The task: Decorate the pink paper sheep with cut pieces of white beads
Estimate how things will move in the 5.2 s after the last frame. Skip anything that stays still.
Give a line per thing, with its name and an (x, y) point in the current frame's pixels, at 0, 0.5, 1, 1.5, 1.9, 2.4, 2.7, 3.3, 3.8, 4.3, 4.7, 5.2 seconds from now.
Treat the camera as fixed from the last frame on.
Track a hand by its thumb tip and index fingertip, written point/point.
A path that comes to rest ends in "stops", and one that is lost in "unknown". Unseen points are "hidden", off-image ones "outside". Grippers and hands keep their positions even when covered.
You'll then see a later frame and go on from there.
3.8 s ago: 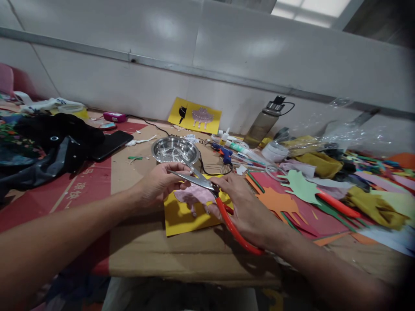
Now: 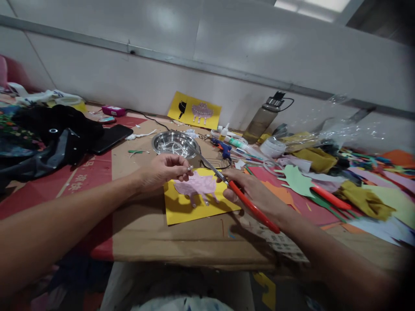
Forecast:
large scissors with red and yellow handles: (231, 184) (254, 183) (255, 189) stops
right hand: (218, 191)/(215, 182) (253, 188)/(245, 174) (252, 181)/(245, 178) (232, 176)/(228, 179) (233, 182)/(233, 183) (235, 180)/(233, 182) (233, 182)/(232, 182) (235, 176)/(234, 176) (206, 177)/(207, 179) (199, 179)/(200, 181) (199, 176)/(198, 180) (198, 178)/(198, 184)

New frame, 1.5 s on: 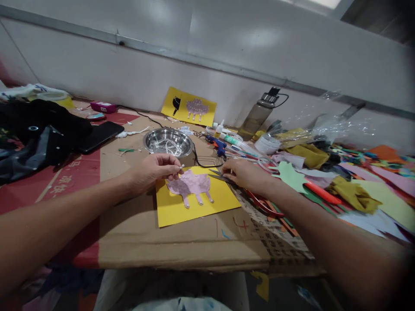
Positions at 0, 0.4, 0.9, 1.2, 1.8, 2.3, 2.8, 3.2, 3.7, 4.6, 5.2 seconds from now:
right hand: (226, 174)/(222, 177) (228, 180)/(227, 181) (229, 178)/(228, 180) (227, 180)/(227, 180) (229, 174)/(228, 174) (200, 176)/(201, 178) (193, 178)/(194, 180) (193, 175)/(192, 179) (192, 177)/(192, 183) (215, 167)/(210, 167) (258, 196)/(246, 180)

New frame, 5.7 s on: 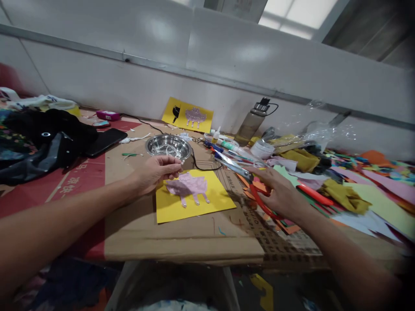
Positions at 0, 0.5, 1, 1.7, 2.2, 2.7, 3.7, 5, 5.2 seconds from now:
large scissors with red and yellow handles: (252, 180) (232, 174) (212, 168) (214, 169) (210, 173) (211, 174) (212, 175) (244, 190) (244, 190)
short string of white beads: (182, 164) (180, 161) (182, 158) (191, 156) (190, 162) (189, 164) (188, 163) stops
left hand: (184, 167)/(181, 165) (183, 163)/(181, 164) (182, 161)/(181, 161) (195, 158)/(191, 154) (195, 163)/(192, 163) (196, 164)/(193, 164) (193, 164)/(191, 163) (188, 167)/(185, 166) (187, 168)/(185, 166)

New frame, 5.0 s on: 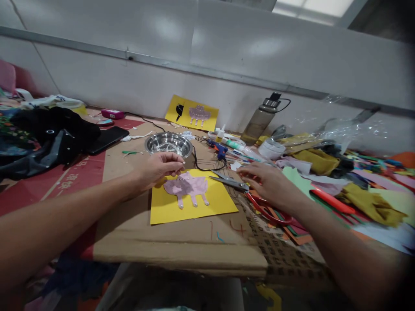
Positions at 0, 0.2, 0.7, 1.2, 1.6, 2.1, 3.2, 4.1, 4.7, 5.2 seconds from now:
left hand: (185, 166)/(183, 165) (185, 167)/(182, 166) (185, 168)/(183, 166) (186, 168)/(184, 167) (186, 168)/(184, 167) (184, 165)/(182, 163) (181, 161)/(180, 160) (181, 161)/(180, 159) (181, 159)/(179, 158) (183, 164)/(183, 161)
right hand: (244, 178)/(235, 174) (230, 178)/(222, 180) (234, 180)/(233, 184) (234, 181)/(232, 183) (232, 178)/(228, 177) (198, 177)/(197, 174) (194, 175)/(189, 176) (192, 179)/(191, 183) (196, 181)/(190, 182) (223, 174)/(218, 172)

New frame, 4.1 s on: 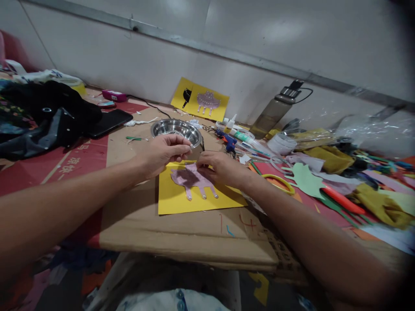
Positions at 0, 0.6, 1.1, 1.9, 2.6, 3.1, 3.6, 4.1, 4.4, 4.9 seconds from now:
large scissors with red and yellow handles: (256, 187) (256, 187) (256, 187) (240, 170) (219, 148) (214, 154) (221, 153) (223, 154) (230, 151) (214, 158)
short string of white beads: (191, 147) (190, 146) (192, 150) (194, 145) (201, 158) (205, 159) (204, 158) (203, 163) (204, 152) (192, 142)
left hand: (191, 149)/(190, 147) (192, 147)/(189, 146) (193, 153)/(193, 150) (195, 148)/(191, 148) (201, 161)/(202, 158) (204, 162)/(205, 158) (205, 161)/(204, 154) (207, 165)/(202, 169) (206, 155)/(200, 159) (193, 138)/(192, 139)
right hand: (200, 169)/(198, 173) (204, 171)/(197, 172) (236, 166)/(229, 163) unknown

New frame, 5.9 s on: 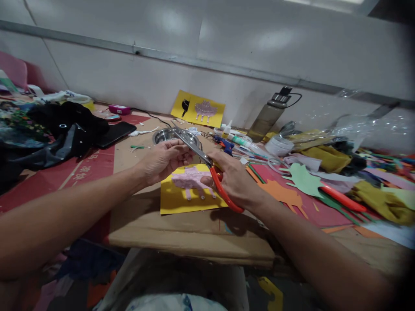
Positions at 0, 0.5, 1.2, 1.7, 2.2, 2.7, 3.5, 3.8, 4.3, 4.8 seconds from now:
large scissors with red and yellow handles: (211, 167) (248, 180) (261, 194) stops
left hand: (190, 149)/(191, 149) (183, 140)/(181, 142) (186, 146)/(184, 147) (186, 147)/(183, 148) stops
right hand: (198, 180)/(201, 161) (241, 189)/(238, 171) (250, 177)/(243, 179) (247, 179)/(245, 183) (248, 182)/(247, 185) (248, 184)/(246, 183) (211, 172)/(211, 174) stops

